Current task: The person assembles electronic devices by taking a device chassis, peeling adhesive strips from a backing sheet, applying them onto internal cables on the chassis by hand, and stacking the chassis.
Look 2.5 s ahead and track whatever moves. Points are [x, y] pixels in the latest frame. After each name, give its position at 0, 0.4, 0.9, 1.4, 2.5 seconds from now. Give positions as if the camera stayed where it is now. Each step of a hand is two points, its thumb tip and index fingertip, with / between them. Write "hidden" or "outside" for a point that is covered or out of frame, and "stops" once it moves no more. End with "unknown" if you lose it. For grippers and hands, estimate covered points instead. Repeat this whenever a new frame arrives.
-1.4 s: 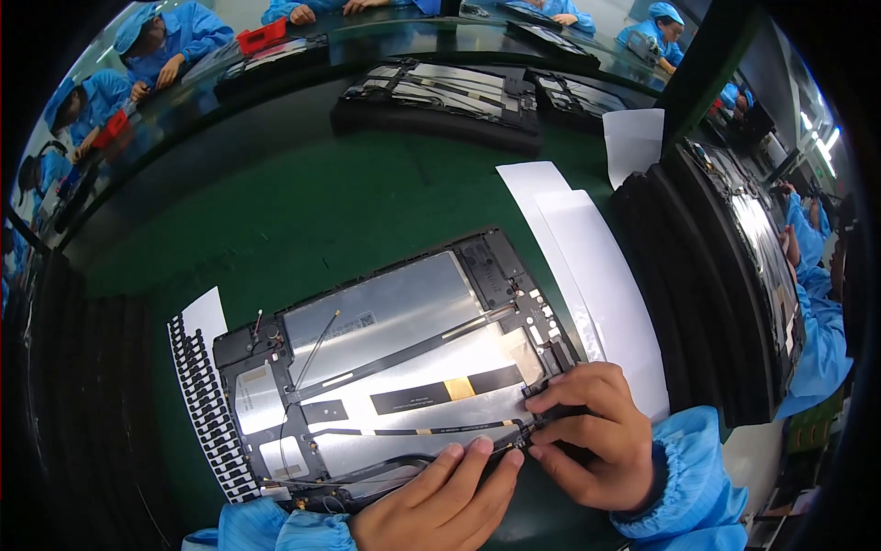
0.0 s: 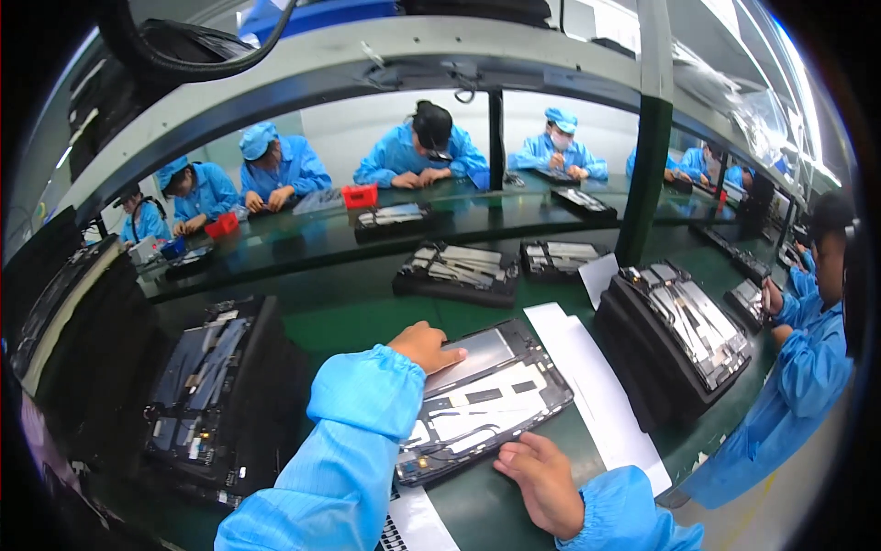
device chassis with silver plate and cables: [475, 399] [418, 249] [211, 390] [209, 375] [252, 264]
stack of chassis on black foam pads: [220, 397] [220, 397] [220, 397] [220, 397] [274, 314]
left hand: [467, 355]/[439, 343] [370, 163]/[327, 197] [171, 360]/[174, 379] [156, 392]/[140, 363] [257, 342]/[228, 337]
right hand: [508, 455]/[518, 434] [498, 272]/[516, 234] [236, 414]/[254, 372] [273, 387]/[283, 357] [323, 302]/[326, 282]

